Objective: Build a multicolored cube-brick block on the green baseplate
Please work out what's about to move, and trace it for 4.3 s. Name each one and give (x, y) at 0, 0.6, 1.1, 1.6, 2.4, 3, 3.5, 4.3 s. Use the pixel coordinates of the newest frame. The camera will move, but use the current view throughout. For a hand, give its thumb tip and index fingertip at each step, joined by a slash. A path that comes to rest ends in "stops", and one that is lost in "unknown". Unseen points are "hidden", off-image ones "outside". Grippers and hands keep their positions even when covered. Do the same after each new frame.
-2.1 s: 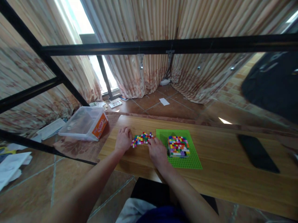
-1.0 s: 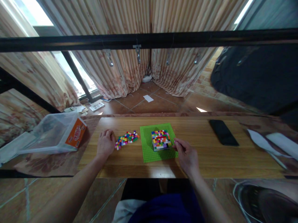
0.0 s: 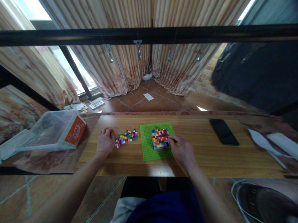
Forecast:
small red cube brick: hidden hidden hidden hidden (139, 136) (142, 149) (172, 137) (170, 137)
right hand: (170, 139)/(167, 139) (170, 137)/(168, 137) (168, 137)/(168, 136) (161, 141)/(160, 139) (139, 137)/(137, 138) (144, 151)/(140, 149) (172, 139)/(170, 137) (171, 137)/(169, 135)

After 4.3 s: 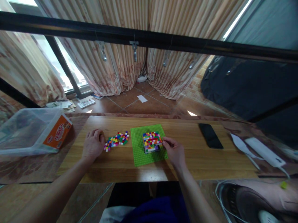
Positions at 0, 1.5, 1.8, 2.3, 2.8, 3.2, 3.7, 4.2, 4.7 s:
small dark green cube brick: hidden hidden hidden (126, 144) (125, 147) (129, 158) (165, 148) (163, 143) (162, 143)
right hand: (163, 141)/(161, 139) (151, 151)/(147, 134) (147, 149)/(145, 134) (127, 145)/(124, 142) (126, 148)/(125, 149) (130, 159)/(128, 159) (166, 150)/(165, 148) (164, 145)/(162, 144) (164, 145)/(160, 144)

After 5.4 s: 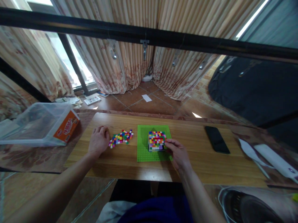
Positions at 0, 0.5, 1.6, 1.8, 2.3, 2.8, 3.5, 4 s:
small green cube brick: hidden hidden hidden (125, 144) (128, 150) (166, 147) stops
right hand: (165, 143)/(167, 142) (167, 143)/(168, 142) (134, 149)/(131, 149) (125, 145)/(127, 146) (129, 152)/(126, 152) (169, 150)/(165, 147) (167, 145)/(166, 145) (167, 144)/(170, 137)

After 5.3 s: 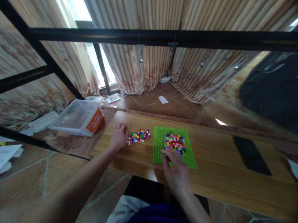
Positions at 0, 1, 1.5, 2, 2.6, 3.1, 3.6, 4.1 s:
small white cube brick: hidden (145, 145) (180, 160) (183, 149) (184, 149) (185, 148) hidden hidden
right hand: (165, 157)/(161, 152) (146, 147)/(143, 146) (183, 162)/(177, 156) (186, 152)/(182, 149) (186, 151)/(183, 148) (185, 150)/(185, 146) (192, 153)/(192, 148) (160, 155)/(156, 151)

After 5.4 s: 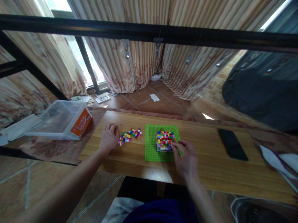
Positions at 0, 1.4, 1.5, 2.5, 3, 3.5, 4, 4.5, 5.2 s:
right hand: (173, 146)/(171, 144) (182, 144)/(182, 141) (184, 144)/(183, 141) (141, 138)/(137, 135) (137, 144)/(137, 145) (138, 143)/(135, 147) (134, 142)/(131, 142) (142, 134)/(138, 134) (136, 143)/(134, 143)

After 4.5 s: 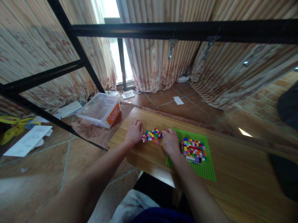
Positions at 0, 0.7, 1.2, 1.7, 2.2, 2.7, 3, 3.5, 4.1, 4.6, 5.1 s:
small orange cube brick: hidden hidden hidden hidden hidden (160, 135) (161, 140) (162, 143) (162, 145) (160, 142) hidden
right hand: (165, 135)/(160, 134) (158, 143)/(156, 142) (160, 142)/(157, 143) (160, 135)/(157, 135) (158, 132)/(154, 131) (161, 135)/(158, 135) (162, 141)/(159, 139) (164, 144)/(159, 142) (164, 145)/(160, 145) (162, 144)/(159, 140) (161, 140)/(157, 138)

